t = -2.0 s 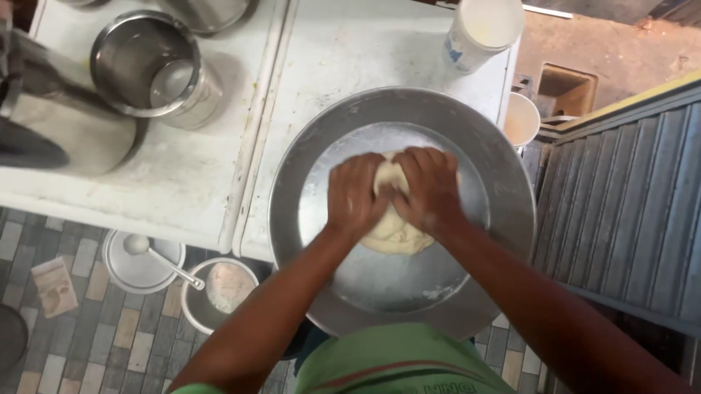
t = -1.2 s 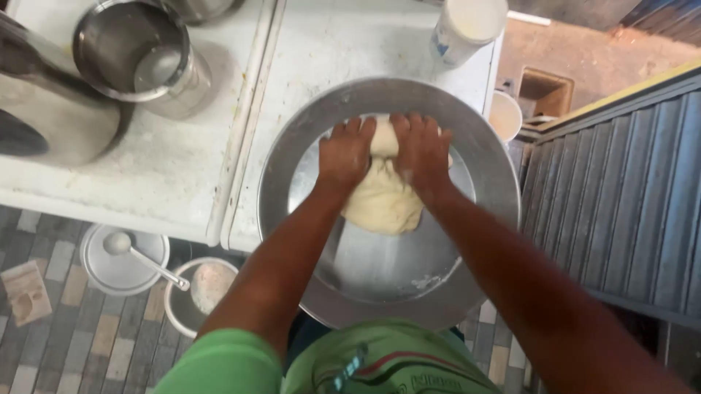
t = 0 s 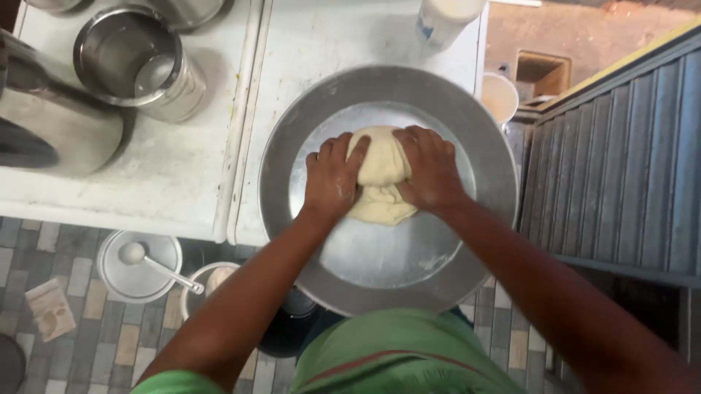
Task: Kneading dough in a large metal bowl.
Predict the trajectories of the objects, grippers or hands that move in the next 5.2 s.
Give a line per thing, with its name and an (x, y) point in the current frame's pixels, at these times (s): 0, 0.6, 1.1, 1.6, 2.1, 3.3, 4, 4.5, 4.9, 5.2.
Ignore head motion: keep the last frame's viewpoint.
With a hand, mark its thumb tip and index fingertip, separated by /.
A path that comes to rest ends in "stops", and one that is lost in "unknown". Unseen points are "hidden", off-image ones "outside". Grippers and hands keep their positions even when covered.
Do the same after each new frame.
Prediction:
pale lump of dough: (381, 175) (372, 176) (381, 194) (378, 178) (386, 203) (380, 241) (368, 219) (372, 196) (378, 188) (381, 202)
left hand: (357, 182)/(363, 139) (353, 170)/(353, 124) (367, 234)/(366, 182) (362, 179)/(369, 132) (370, 238)/(384, 201) (351, 275)/(354, 223) (338, 233)/(329, 176) (363, 220)/(364, 162) (349, 180)/(332, 139) (351, 211)/(343, 165)
right hand: (397, 185)/(397, 136) (394, 169)/(388, 123) (402, 236)/(403, 179) (396, 183)/(392, 131) (407, 231)/(408, 189) (416, 282)/(417, 213) (346, 174)/(370, 160) (361, 189)/(367, 164) (345, 135)/(351, 129) (361, 197)/(360, 160)

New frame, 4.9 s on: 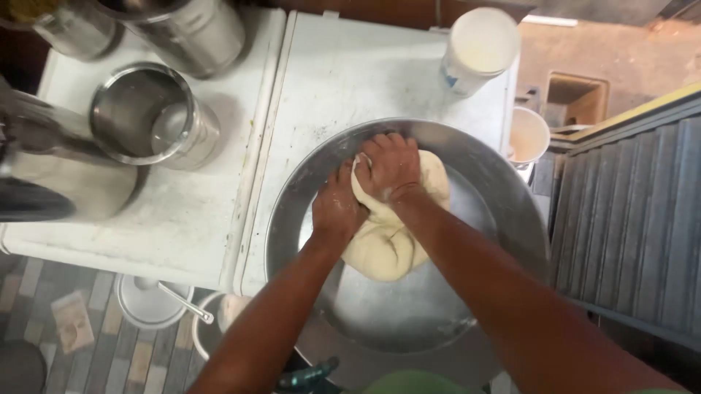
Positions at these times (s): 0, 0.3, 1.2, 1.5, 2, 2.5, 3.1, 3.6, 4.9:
pale lump of dough: (389, 219) (391, 240) (385, 201) (382, 245) (377, 214) (379, 203) (369, 245) (377, 223) (370, 194)
left hand: (360, 208)/(344, 164) (359, 244)/(354, 199) (360, 179)/(359, 142) (361, 280)/(362, 240) (360, 232)/(365, 177) (352, 191)/(344, 150) (368, 280)/(341, 206) (369, 234)/(362, 186) (353, 179)/(340, 153)
right hand: (358, 162)/(365, 157) (370, 235)/(372, 198) (388, 167)/(371, 137) (404, 287)/(389, 248) (363, 212)/(379, 177) (355, 163)/(364, 139) (359, 247)/(369, 216) (364, 211)/(360, 176) (353, 153)/(355, 136)

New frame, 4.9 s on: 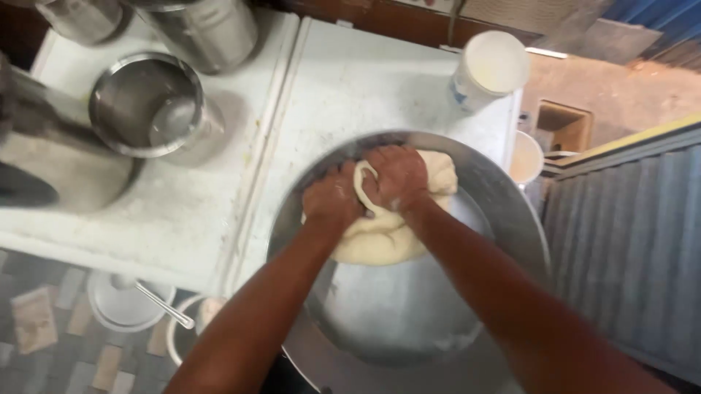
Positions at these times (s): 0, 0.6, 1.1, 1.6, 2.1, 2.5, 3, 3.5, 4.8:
pale lump of dough: (380, 211) (378, 227) (391, 230) (393, 242) (383, 190) (404, 252) (408, 247) (390, 255) (400, 270)
left hand: (364, 196)/(353, 168) (371, 244)/(362, 205) (376, 182)/(365, 179) (392, 279)/(378, 252) (372, 157)/(361, 158) (405, 288)/(393, 272) (400, 288)/(391, 276) (359, 292)/(352, 221) (394, 316)/(386, 212)
right hand: (367, 170)/(369, 153) (374, 230)/(380, 193) (375, 181)/(378, 173) (383, 278)/(394, 255) (375, 160)/(388, 157) (401, 284)/(412, 275) (399, 289)/(411, 277) (438, 284)/(430, 201) (392, 231)/(400, 205)

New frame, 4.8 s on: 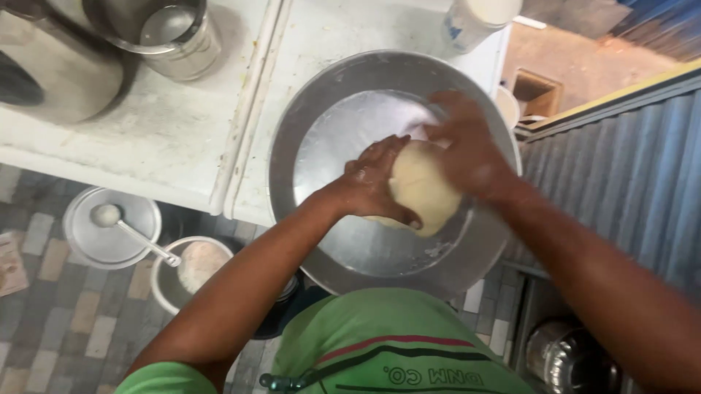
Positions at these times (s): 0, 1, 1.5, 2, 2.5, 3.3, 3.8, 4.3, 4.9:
pale lump of dough: (419, 187) (399, 146) (425, 181) (414, 130) (407, 165) (388, 135) (398, 156) (406, 140) (413, 177)
left hand: (413, 229)/(406, 136) (407, 123)/(386, 87) (413, 238)/(407, 135) (398, 119)/(385, 76) (379, 185)/(375, 123) (397, 72)/(392, 66) (414, 119)/(406, 82) (393, 137)/(402, 85) (396, 202)/(414, 148)
right hand: (415, 148)/(422, 125) (405, 64)/(410, 80) (438, 226)/(459, 136) (410, 124)/(427, 75) (435, 176)/(441, 140) (414, 100)/(409, 109) (407, 108)/(406, 97) (417, 137)/(413, 88) (424, 220)/(428, 153)

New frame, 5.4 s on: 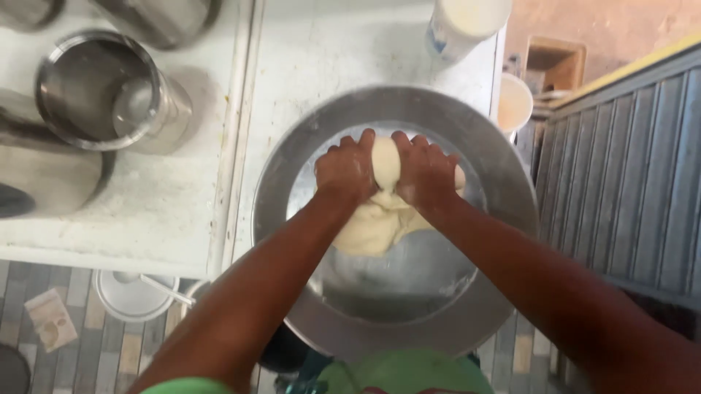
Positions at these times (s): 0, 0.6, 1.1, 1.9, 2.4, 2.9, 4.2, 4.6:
pale lump of dough: (383, 200) (390, 253) (385, 208) (388, 257) (382, 218) (388, 284) (377, 277) (371, 238)
left hand: (378, 195)/(371, 139) (380, 292)/(378, 232) (373, 200)/(367, 150) (385, 303)/(382, 205) (380, 224)/(368, 165) (373, 334)/(386, 295) (406, 323)/(356, 222) (372, 279)/(352, 204)
right hand: (398, 190)/(399, 142) (406, 297)/(414, 205) (398, 203)/(398, 156) (404, 300)/(403, 198) (394, 221)/(391, 169) (424, 318)/(420, 268) (349, 244)/(357, 228) (345, 218)/(331, 195)

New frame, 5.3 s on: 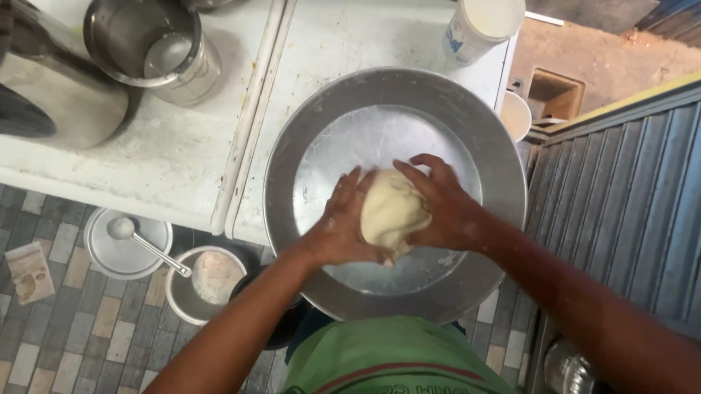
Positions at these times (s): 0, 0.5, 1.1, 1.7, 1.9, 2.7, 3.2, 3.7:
pale lump of dough: (391, 210) (384, 184) (390, 232) (390, 187) (388, 177) (389, 182) (381, 256) (383, 187)
left hand: (392, 258)/(363, 160) (376, 170)/(368, 120) (368, 252)/(365, 206) (395, 152)/(382, 133) (392, 124)/(381, 122) (391, 145)/(378, 130) (378, 262)/(369, 227) (369, 138)/(365, 137)
right hand: (398, 232)/(393, 163) (385, 167)/(396, 118) (416, 212)/(412, 201) (400, 147)/(401, 135) (400, 121)/(399, 123) (400, 144)/(404, 130) (384, 257)/(397, 223) (381, 133)/(386, 144)

